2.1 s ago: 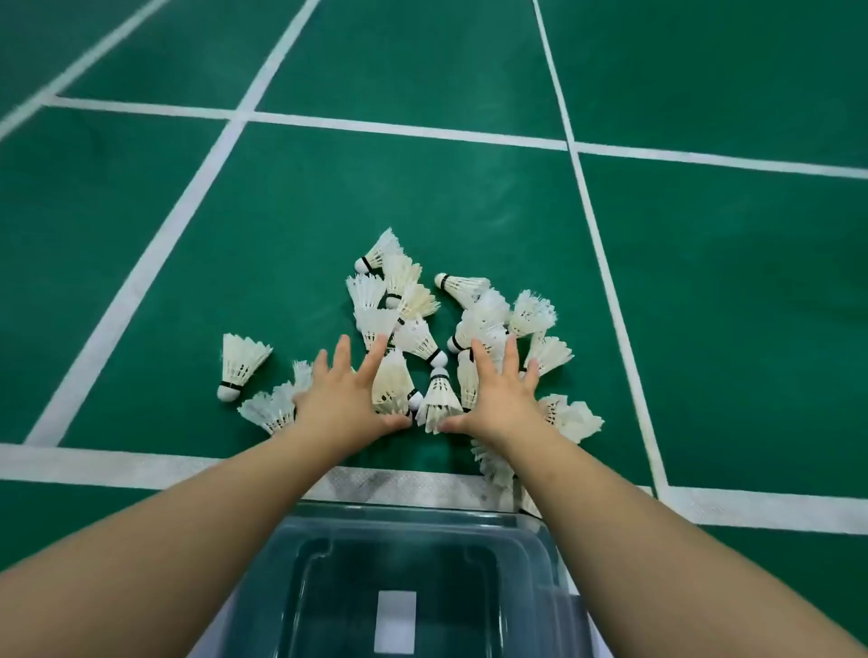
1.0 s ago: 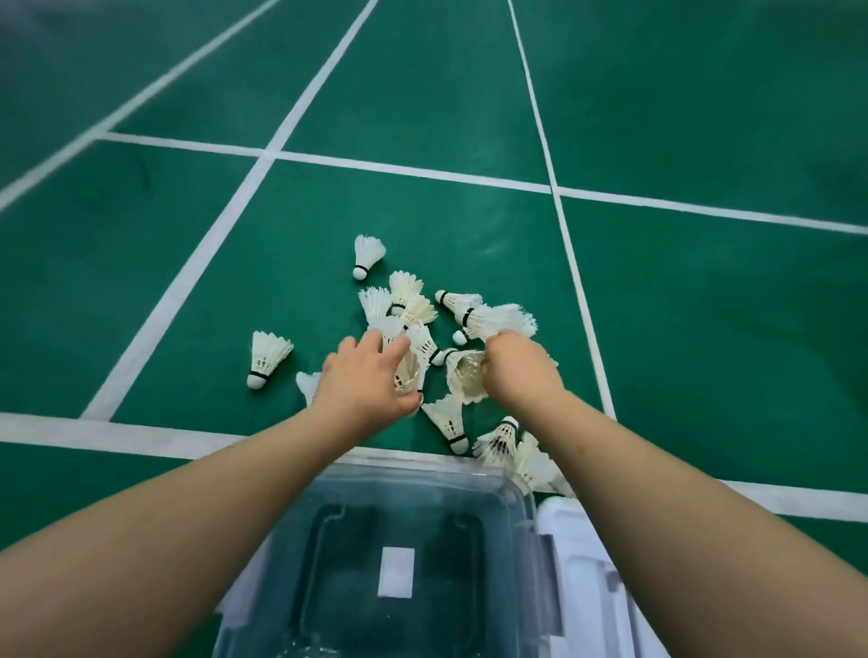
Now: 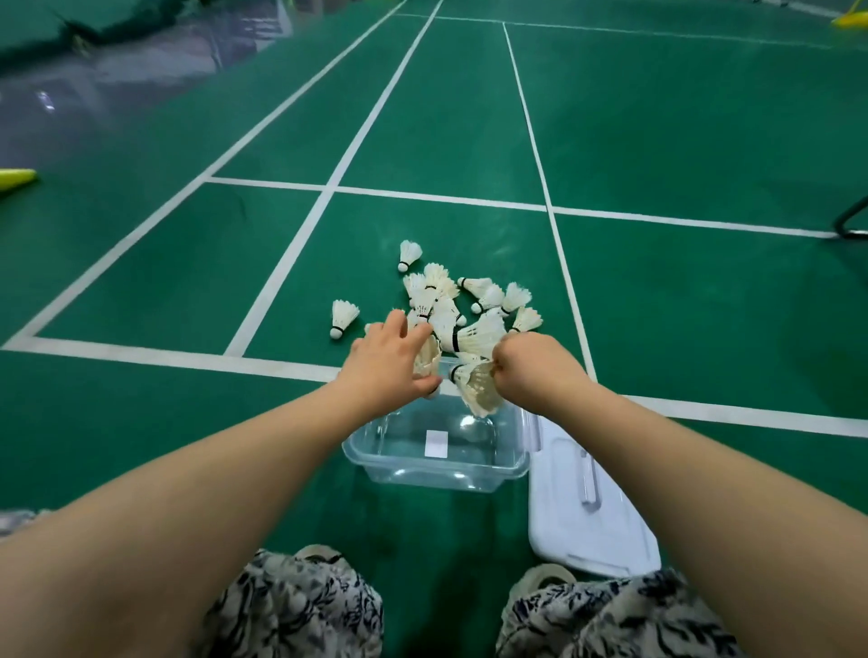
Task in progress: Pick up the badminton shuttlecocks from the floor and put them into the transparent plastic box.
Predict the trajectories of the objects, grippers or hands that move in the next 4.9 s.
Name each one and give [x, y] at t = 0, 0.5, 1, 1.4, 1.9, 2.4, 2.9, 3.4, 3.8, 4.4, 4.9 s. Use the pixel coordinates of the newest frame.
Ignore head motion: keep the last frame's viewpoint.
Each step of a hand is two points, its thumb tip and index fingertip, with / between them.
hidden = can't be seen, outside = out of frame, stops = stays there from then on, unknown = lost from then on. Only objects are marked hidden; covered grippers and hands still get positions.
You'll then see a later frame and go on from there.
white feather shuttlecock: [479, 336] [467, 357] [459, 354] [438, 348] [411, 307] [398, 287] [402, 290] [418, 288] [453, 296] [425, 310] [424, 317]
cream feather shuttlecock: [476, 385] [477, 404] [475, 410] [460, 404] [422, 402] [405, 415] [406, 419] [409, 429] stops
white feather shuttlecock: hidden hidden hidden hidden [441, 439] [423, 450] [431, 453] [442, 405] [434, 413] [416, 407] [407, 409]
cream feather shuttlecock: [426, 355] [429, 401] [429, 401] [408, 390] [384, 354] [381, 333] [382, 334] [396, 337] [426, 349] [405, 357] [401, 367]
left hand: [442, 376]/[427, 329] [431, 416]/[452, 370] [429, 418]/[447, 369] [405, 406]/[425, 362] [375, 372]/[394, 329] [384, 349]/[393, 308] [381, 353]/[394, 311] [396, 355]/[410, 306] [419, 369]/[437, 320] [400, 378]/[417, 330] [400, 383]/[414, 337]
right hand: [506, 363]/[509, 371] [496, 373]/[495, 376] [483, 376]/[483, 378] [473, 378]/[474, 375] [445, 406]/[441, 411] [421, 425]/[422, 428] [418, 410]/[430, 433] [432, 385]/[441, 393] [437, 405]/[428, 417] [413, 413]/[413, 425] [406, 405]/[408, 415]

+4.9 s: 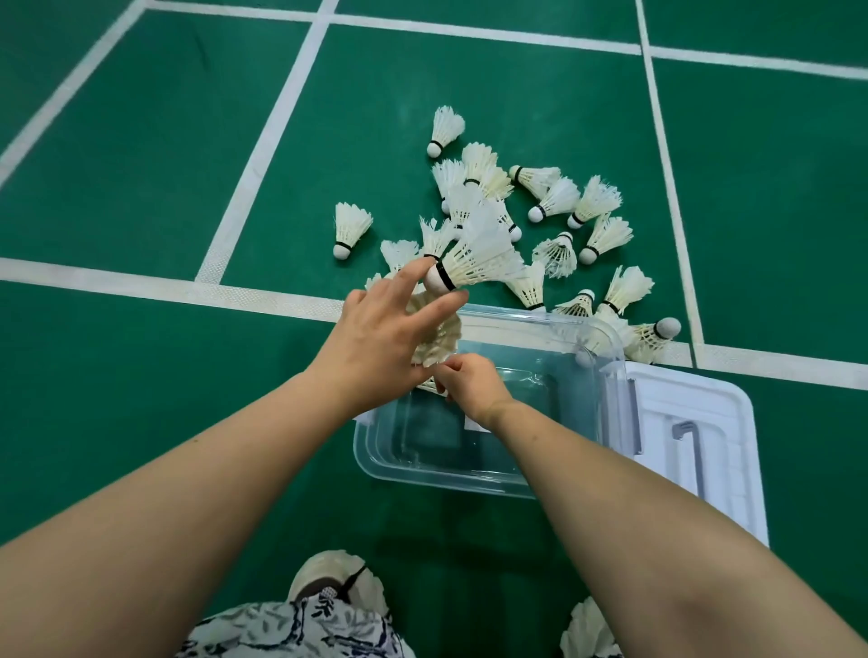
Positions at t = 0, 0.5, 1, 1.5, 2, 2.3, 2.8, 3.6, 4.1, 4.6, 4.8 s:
white feather shuttlecock: [475, 256] [498, 273] [554, 322] [584, 382] [507, 413] [493, 401] [477, 381] [507, 421] stops
white feather shuttlecock: [442, 384] [466, 408] stops
cream feather shuttlecock: [437, 338] [454, 346] [494, 395] [481, 396] [459, 386] [449, 383] [446, 384] [487, 383] [520, 399] [553, 399] [551, 389]
left hand: [435, 361]/[458, 291] [440, 376]/[477, 304] [452, 448]/[510, 366] [459, 417]/[502, 352] [447, 410]/[482, 343] [440, 408]/[466, 339] [437, 410]/[465, 343] [484, 404]/[498, 308] [485, 427]/[510, 334] [458, 392]/[493, 322] [464, 401]/[488, 323]
right hand: [440, 374]/[443, 391] [472, 381]/[479, 390] [548, 357]/[591, 334] [569, 366]/[587, 407] [504, 410]/[530, 439] [496, 397]/[505, 416] [482, 401]/[484, 392] [479, 407]/[516, 330] [486, 436]/[527, 323] [528, 421]/[552, 355] [526, 409]/[562, 362]

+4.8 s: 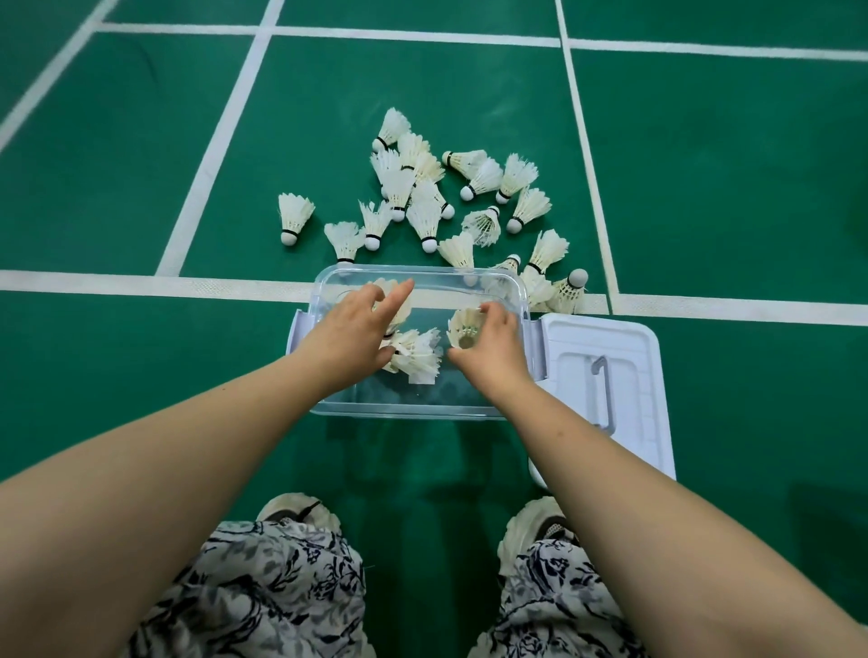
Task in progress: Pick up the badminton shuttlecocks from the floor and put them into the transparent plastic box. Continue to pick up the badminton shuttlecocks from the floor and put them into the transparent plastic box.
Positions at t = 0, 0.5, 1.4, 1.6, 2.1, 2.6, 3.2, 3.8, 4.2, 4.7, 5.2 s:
cream feather shuttlecock: [465, 328] [443, 339] [440, 346] stops
cream feather shuttlecock: [393, 301] [376, 313] [397, 295] [431, 313] [466, 315] [472, 317] [454, 320] [454, 339] [461, 345] stops
left hand: [392, 345]/[406, 275] [385, 355]/[389, 291] [403, 342]/[407, 285] [414, 331]/[419, 301] [430, 344]/[446, 315] [462, 370]/[458, 331] [443, 341]/[437, 317] [442, 356]/[446, 319] [451, 318]/[453, 283] [474, 228]/[473, 170] [491, 230]/[492, 172]
right hand: [447, 349]/[478, 308] [427, 344]/[470, 332] [412, 338]/[454, 280] [414, 338]/[445, 254] [457, 340]/[461, 264] [462, 331]/[464, 288] [447, 331]/[456, 297] [449, 347]/[468, 308] [452, 323]/[465, 277] [534, 205]/[554, 138] [531, 268]/[544, 210]

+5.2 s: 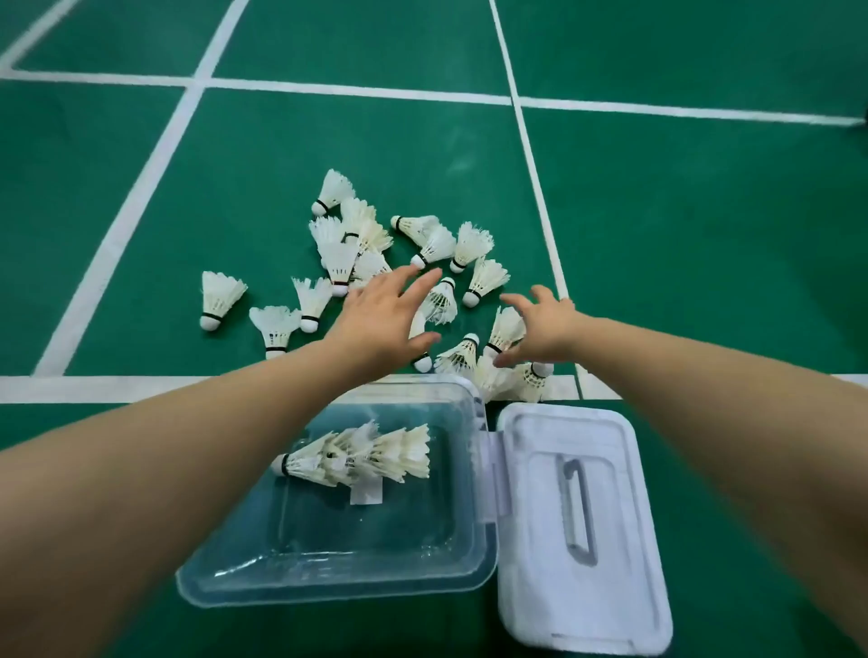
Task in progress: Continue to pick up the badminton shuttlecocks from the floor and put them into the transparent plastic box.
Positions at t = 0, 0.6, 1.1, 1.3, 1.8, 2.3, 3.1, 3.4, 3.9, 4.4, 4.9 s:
white feather shuttlecock: [439, 301] [439, 301] [441, 312] [438, 312] [422, 303] [291, 468] [258, 544] [252, 521] [267, 496] [275, 495] [279, 507]
cream feather shuttlecock: [419, 350] [419, 350] [420, 341] [421, 335] [376, 329] [50, 609] [140, 606] [160, 575] [197, 543] [205, 540] [220, 552]
cream feather shuttlecock: [458, 355] [463, 335] [481, 321] [482, 313] [483, 275] [358, 355] [274, 417] [269, 411] [287, 397] [292, 393] [301, 398]
cream feather shuttlecock: [506, 330] [498, 336] [491, 342] [488, 335] [490, 296] [380, 376] [346, 420] [347, 499] [281, 544] [287, 549] [287, 549]
left hand: [438, 328]/[436, 260] [451, 340]/[444, 268] [428, 306]/[432, 292] [412, 291]/[420, 289] [417, 263]/[412, 261] [291, 418]/[291, 414] [239, 502]/[250, 495] [247, 484]/[253, 478] [272, 455]/[280, 446] [275, 452]/[282, 446] [295, 441]/[300, 431]
right hand: [488, 364]/[500, 292] [472, 335]/[477, 309] [494, 301]/[493, 304] [494, 297]/[491, 298] [495, 247]/[503, 250] [332, 271]/[375, 270] [350, 343]/[359, 388] [360, 451]/[355, 486] [315, 520]/[313, 524] [309, 570]/[303, 527] [288, 466]/[335, 431]

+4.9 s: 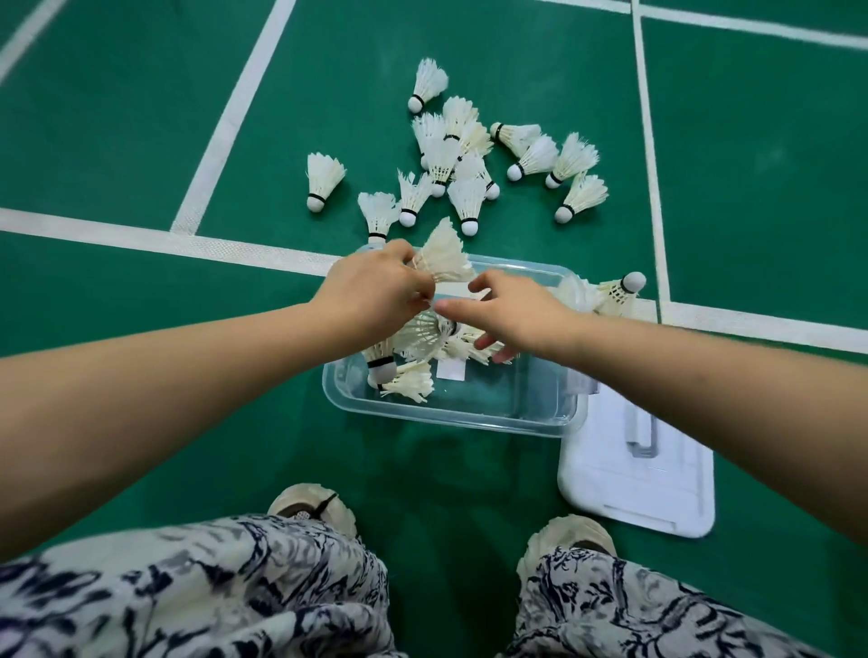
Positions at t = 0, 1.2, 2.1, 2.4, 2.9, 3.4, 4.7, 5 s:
white feather shuttlecock: [426, 332] [446, 371] [436, 383] stops
cream feather shuttlecock: [380, 357] [381, 351] [382, 378] [388, 382] [380, 378] [385, 370] [488, 340] [494, 340]
cream feather shuttlecock: [439, 255] [427, 242] [464, 284] [485, 308] [495, 358] [460, 386] stops
left hand: [428, 292]/[427, 289] [424, 283]/[423, 280] [437, 339]/[428, 343] [452, 350]/[441, 358] [440, 342]/[446, 321] [431, 331]/[440, 309] [480, 340]/[520, 293] [507, 350]/[539, 290]
right hand: [431, 304]/[458, 293] [478, 386]/[466, 374] [474, 344]/[492, 301] [466, 346]/[468, 247] [501, 376]/[496, 331] [453, 399]/[462, 358] [464, 367]/[464, 313] [469, 368]/[471, 314]

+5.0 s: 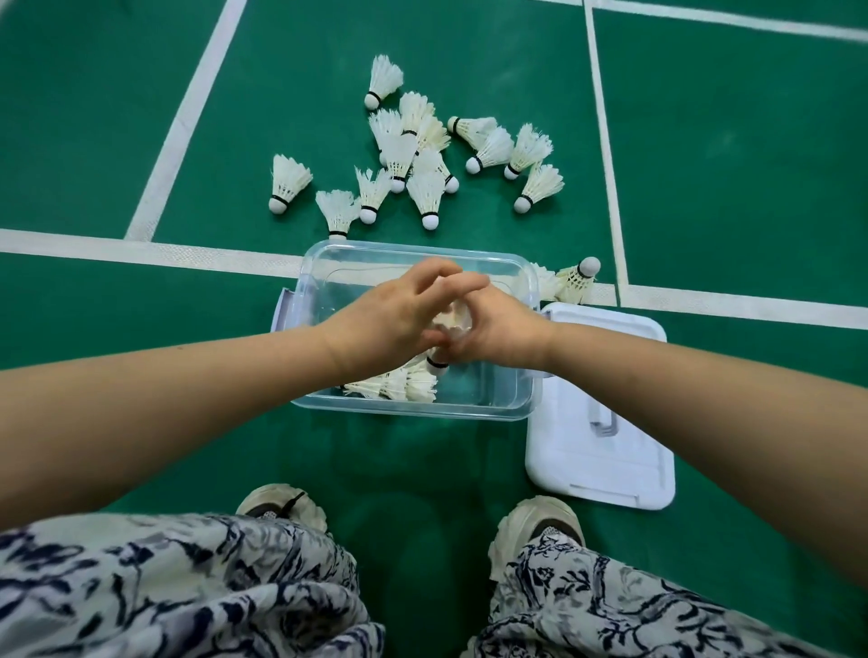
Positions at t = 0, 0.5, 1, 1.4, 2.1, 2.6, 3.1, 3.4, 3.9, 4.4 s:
cream feather shuttlecock: [448, 330] [454, 309] [449, 318] [450, 369] [442, 385] stops
cream feather shuttlecock: [576, 281] [576, 281] [576, 281] [576, 281] [576, 281] [576, 281] [563, 285] [555, 287] [579, 192] [483, 184]
white feather shuttlecock: [541, 282] [541, 282] [541, 282] [541, 282] [541, 282] [541, 282] [541, 282] [537, 281] [568, 160] [414, 170]
left hand: [454, 337]/[480, 276] [447, 330]/[447, 308] [438, 341]/[447, 319] [402, 361]/[407, 335] [399, 369]/[403, 351] [505, 223]/[502, 205] [562, 257]/[558, 214] [550, 256]/[542, 213] [567, 205]/[563, 116] [431, 231]/[438, 128]
right hand: [423, 358]/[424, 305] [426, 338]/[445, 276] [445, 340]/[445, 282] [456, 383]/[460, 341] [430, 371]/[446, 342] [598, 207]/[594, 196] [540, 283]/[547, 261] [534, 264]/[540, 261] [558, 165]/[564, 170] [473, 198]/[476, 130]

